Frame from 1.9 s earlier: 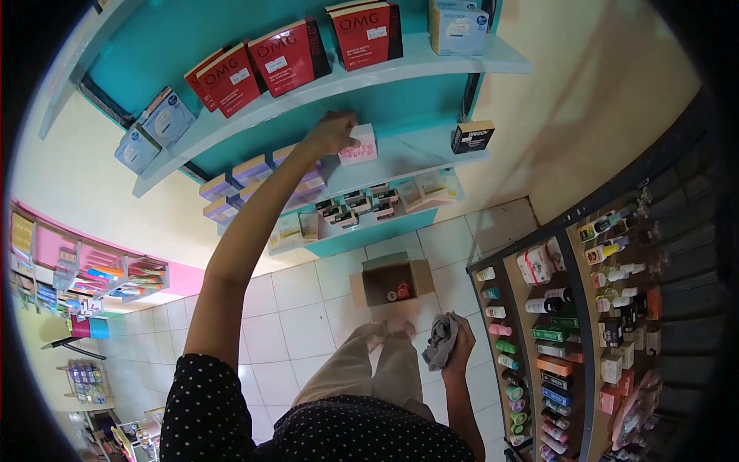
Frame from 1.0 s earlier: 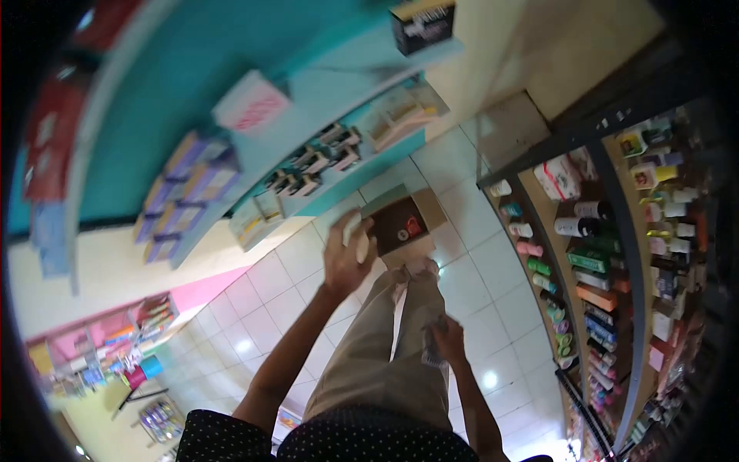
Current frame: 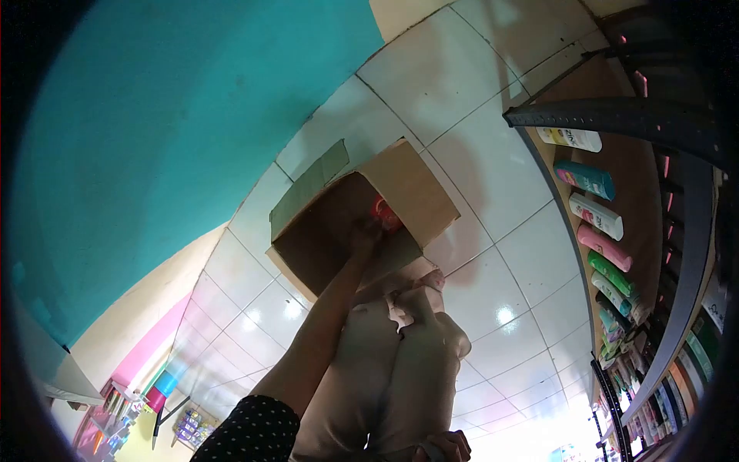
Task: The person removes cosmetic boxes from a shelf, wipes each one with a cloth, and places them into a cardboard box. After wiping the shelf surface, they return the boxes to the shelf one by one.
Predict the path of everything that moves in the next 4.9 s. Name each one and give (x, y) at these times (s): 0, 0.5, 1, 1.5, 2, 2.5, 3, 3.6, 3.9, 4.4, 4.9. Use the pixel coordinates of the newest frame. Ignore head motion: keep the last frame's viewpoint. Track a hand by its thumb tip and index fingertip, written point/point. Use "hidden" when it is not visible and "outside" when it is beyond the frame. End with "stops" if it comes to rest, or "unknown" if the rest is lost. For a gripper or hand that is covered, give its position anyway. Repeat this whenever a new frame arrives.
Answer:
grey cloth: (431, 452) outside hidden hidden hidden hidden hidden hidden hidden outside (455, 459)
round pink jar: (367, 256) (374, 238) hidden hidden hidden hidden hidden hidden hidden hidden hidden
left hand: (378, 226)/(372, 218) (372, 251)/(364, 232) unknown
right hand: (422, 421)/(433, 415) (422, 461)/(432, 457) unknown

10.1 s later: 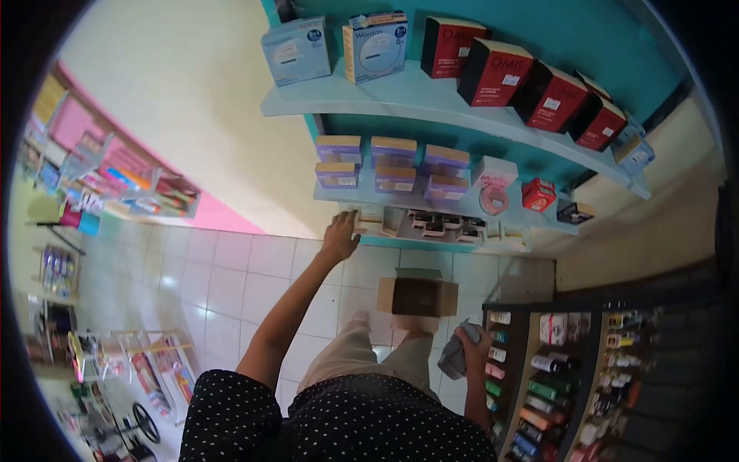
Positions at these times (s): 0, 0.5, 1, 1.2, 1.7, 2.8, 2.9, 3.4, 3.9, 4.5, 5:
grey cloth: (457, 352) (410, 382) (400, 391) (397, 395) (390, 405) (425, 374) (424, 370) (431, 383) (448, 274) (455, 335) (449, 337)
flat cream cosmetic boxes: (375, 221) (375, 221) (374, 223) (381, 223) (390, 226) (418, 299) (416, 300) stops
pink and black Pixy boxes: (420, 221) (420, 221) (420, 221) (420, 221) (420, 221) (420, 221) (420, 221) (420, 221) (420, 225) (423, 296) (412, 297)
left hand: (358, 239)/(354, 212) (367, 238)/(372, 209) (353, 232)/(360, 214) (365, 236)/(375, 219) (373, 239)/(388, 213) (410, 304)/(418, 289) (410, 301)/(419, 290) (424, 293)/(425, 279) (432, 234)/(426, 200) (422, 303)/(421, 288) (409, 307)/(408, 295)
right hand: (459, 330)/(464, 328) (415, 361)/(419, 364) (405, 372)/(411, 375) (403, 376)/(409, 379) (395, 388)/(403, 391) (423, 367)/(425, 367) (425, 362)/(427, 363) (436, 375)/(438, 375) (445, 269)/(451, 262) (456, 326)/(463, 323) (450, 328)/(456, 325)

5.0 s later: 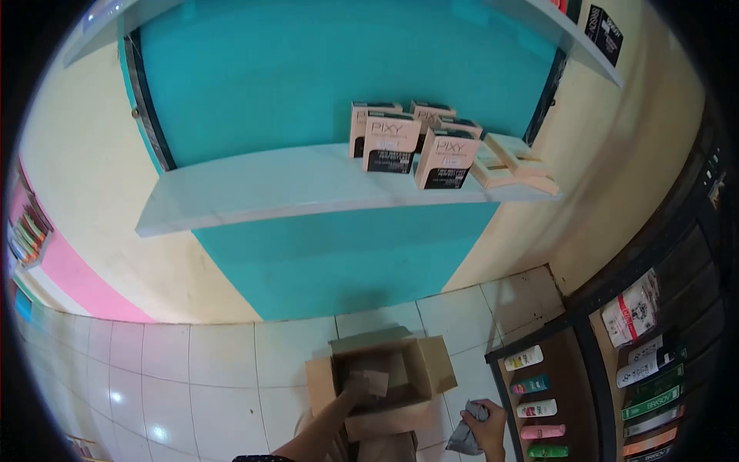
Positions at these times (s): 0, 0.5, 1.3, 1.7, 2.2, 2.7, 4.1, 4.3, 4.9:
grey cloth: (468, 429) (529, 182) (507, 205) (427, 394) (401, 389) (546, 193) (559, 251) (475, 384) (439, 360)
pink and black Pixy boxes: (373, 382) (366, 408) (366, 408) hidden hidden hidden hidden hidden hidden
pink and black Pixy boxes: (387, 140) (387, 140) (374, 155) (380, 382) (374, 382) hidden hidden hidden hidden
pink and black Pixy boxes: (446, 152) (446, 152) (437, 160) (399, 372) (388, 380) hidden hidden hidden hidden
flat cream box with yellow stripe: (491, 169) (491, 169) (491, 169) (491, 169) (491, 169) (505, 162) (424, 318) (390, 375) (383, 374)
flat peach cosmetic boxes: (523, 162) (523, 162) (523, 162) (523, 162) (523, 162) hidden (522, 189) (439, 354) hidden
left hand: (374, 399)/(366, 381) (401, 110)/(387, 51) (354, 174)/(353, 128) (365, 386)/(370, 370) (365, 387)/(373, 373) (508, 194)/(472, 136) (426, 353)/(400, 298) (389, 393)/(375, 359) (339, 384)/(322, 352)
right hand: (464, 413)/(473, 404) (499, 179)/(479, 91) (466, 190)/(454, 115) (408, 390)/(403, 358) (390, 379)/(391, 365) (516, 157)/(542, 163) (523, 234)/(529, 231) (440, 377)/(450, 349) (420, 346)/(423, 324)

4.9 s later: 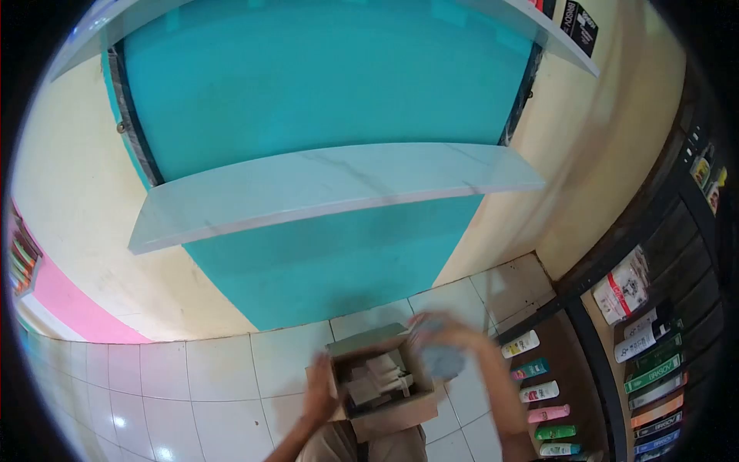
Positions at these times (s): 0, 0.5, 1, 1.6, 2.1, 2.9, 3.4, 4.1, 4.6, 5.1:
grey cloth: (439, 352) (479, 152) (362, 158) (274, 170) (254, 188) (488, 146) (452, 150) (170, 212) (238, 190) (277, 204)
left hand: (342, 387)/(322, 357) (80, 214)/(90, 179) (81, 213)/(93, 180) (80, 214)/(97, 180) (86, 209)/(100, 178) (85, 208)/(101, 178) (85, 212)/(106, 182) (76, 226)/(103, 185) (77, 224)/(105, 186) (84, 216)/(106, 184)
right hand: (419, 341)/(419, 319) (476, 146)/(485, 138) (374, 156)/(379, 144) (277, 178)/(280, 163) (259, 188)/(254, 175) (501, 128)/(501, 117) (459, 144)/(464, 143) (183, 209)/(149, 202) (236, 190)/(215, 176) (281, 195)/(259, 176)

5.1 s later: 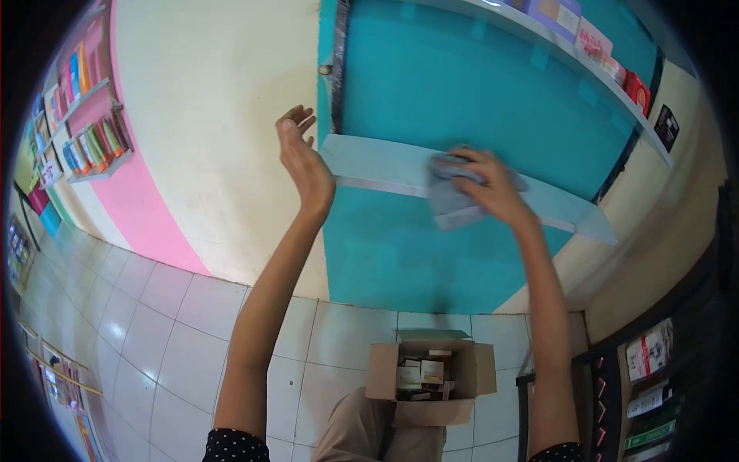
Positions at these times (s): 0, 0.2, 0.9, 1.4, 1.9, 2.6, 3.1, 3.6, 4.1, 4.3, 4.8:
grey cloth: (456, 191) (567, 208) (537, 228) (355, 208) (419, 218) (569, 242) (609, 232) (594, 217) (643, 225) (586, 210) (458, 172)
left hand: (284, 121)/(303, 108) (290, 121)/(305, 108) (306, 121)/(315, 110) (307, 122)/(315, 113) (306, 124)/(313, 113) (311, 125)/(313, 111) (308, 126)/(311, 113) stops
right hand: (462, 185)/(449, 165) (567, 207)/(562, 193) (581, 221)/(570, 199) (405, 168)/(382, 153) (477, 180)/(459, 164) (602, 233)/(595, 211) (614, 225)/(610, 219) (597, 219)/(595, 209) (659, 208)/(650, 201) (594, 203)/(600, 202) (449, 166)/(452, 155)

